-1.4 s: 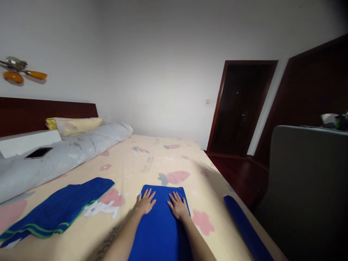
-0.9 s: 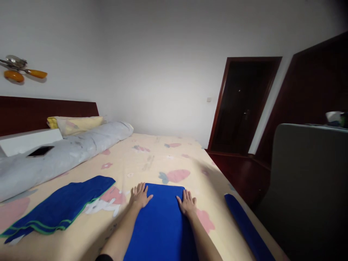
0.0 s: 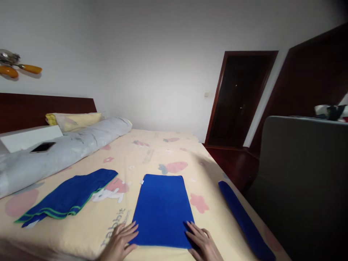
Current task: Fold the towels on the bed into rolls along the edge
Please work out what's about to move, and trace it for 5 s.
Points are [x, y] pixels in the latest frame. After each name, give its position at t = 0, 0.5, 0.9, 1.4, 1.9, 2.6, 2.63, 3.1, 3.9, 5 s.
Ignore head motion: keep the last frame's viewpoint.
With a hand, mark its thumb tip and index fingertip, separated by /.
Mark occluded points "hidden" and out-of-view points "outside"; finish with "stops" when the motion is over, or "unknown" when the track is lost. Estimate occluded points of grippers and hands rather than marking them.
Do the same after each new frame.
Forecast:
left hand: [135, 245]/[142, 232] [126, 237]/[137, 231] [123, 243]/[131, 244] [127, 231]/[132, 223] [151, 250]/[157, 230] [130, 228]/[138, 223] [131, 224]/[138, 220] [151, 228]/[158, 215] [130, 225]/[143, 219] [144, 228]/[151, 211]
right hand: [190, 248]/[184, 232] [195, 243]/[188, 234] [197, 247]/[194, 245] [197, 234]/[194, 234] [178, 250]/[170, 233] [193, 230]/[190, 226] [193, 227]/[190, 224] [173, 228]/[169, 215] [190, 225]/[187, 221] [184, 227]/[178, 212]

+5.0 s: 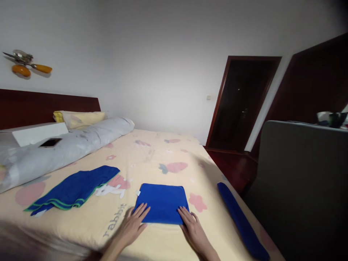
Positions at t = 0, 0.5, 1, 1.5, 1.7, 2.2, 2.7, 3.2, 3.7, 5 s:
blue towel with white tag: [162, 204] [161, 205] [161, 203] [161, 203] [160, 203] [158, 213] [159, 208] [160, 207] [159, 205] [215, 169]
left hand: [143, 224]/[150, 208] [132, 214]/[138, 210] [147, 215]/[155, 204] [141, 216]/[147, 202] [133, 216]/[144, 206] [130, 217]/[136, 211] [152, 219]/[160, 203] [140, 215]/[144, 200] [132, 216]/[137, 202] [141, 232]/[144, 218]
right hand: [182, 225]/[177, 210] [188, 215]/[186, 214] [175, 215]/[171, 206] [177, 215]/[176, 203] [183, 215]/[177, 206] [183, 215]/[181, 210] [166, 217]/[163, 204] [179, 214]/[177, 200] [186, 202]/[181, 197] [222, 166]/[218, 161]

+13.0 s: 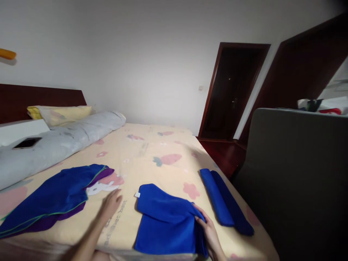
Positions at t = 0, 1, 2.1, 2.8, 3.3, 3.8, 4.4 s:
blue towel with white tag: [169, 220] [167, 209] [157, 205] [153, 208] [156, 211] [156, 209] [158, 202]
left hand: [119, 195]/[121, 190] [144, 186]/[145, 188] [126, 183]/[128, 183] [113, 187]/[115, 185] [109, 184]/[112, 181] [106, 176]/[107, 176] [107, 176]/[109, 172]
right hand: [196, 215]/[193, 205] [184, 190]/[181, 190] [198, 195]/[193, 197] [180, 200]/[180, 194] [193, 188]/[192, 188] [202, 179]/[200, 178] [201, 176]/[199, 172]

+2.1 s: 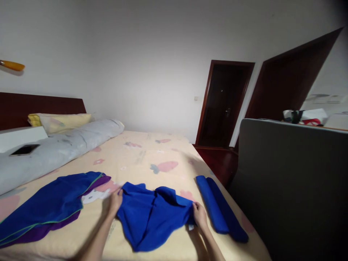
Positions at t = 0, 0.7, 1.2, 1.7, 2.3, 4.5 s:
left hand: [122, 191]/[125, 191] [109, 195]/[112, 193] [105, 193]/[108, 189] [102, 184]/[103, 184] [104, 184]/[105, 180] [103, 213]/[106, 203]
right hand: [194, 202]/[189, 204] [176, 208]/[177, 201] [189, 196]/[188, 195] [198, 186]/[196, 185] [197, 183]/[195, 179] [210, 233]/[207, 224]

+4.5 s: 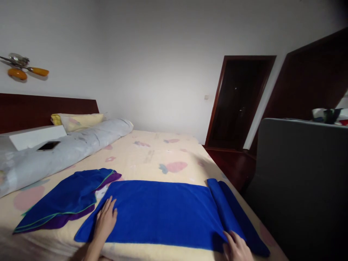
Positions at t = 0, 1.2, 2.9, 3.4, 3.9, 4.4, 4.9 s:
left hand: [114, 208]/[117, 199] [127, 187]/[126, 181] [118, 189]/[116, 184] [118, 190]/[116, 184] unknown
right hand: [224, 240]/[219, 230] [191, 191]/[193, 185] [205, 193]/[204, 188] [207, 192]/[203, 185] [200, 192]/[197, 185] [173, 191]/[174, 185] [179, 199]/[181, 191]

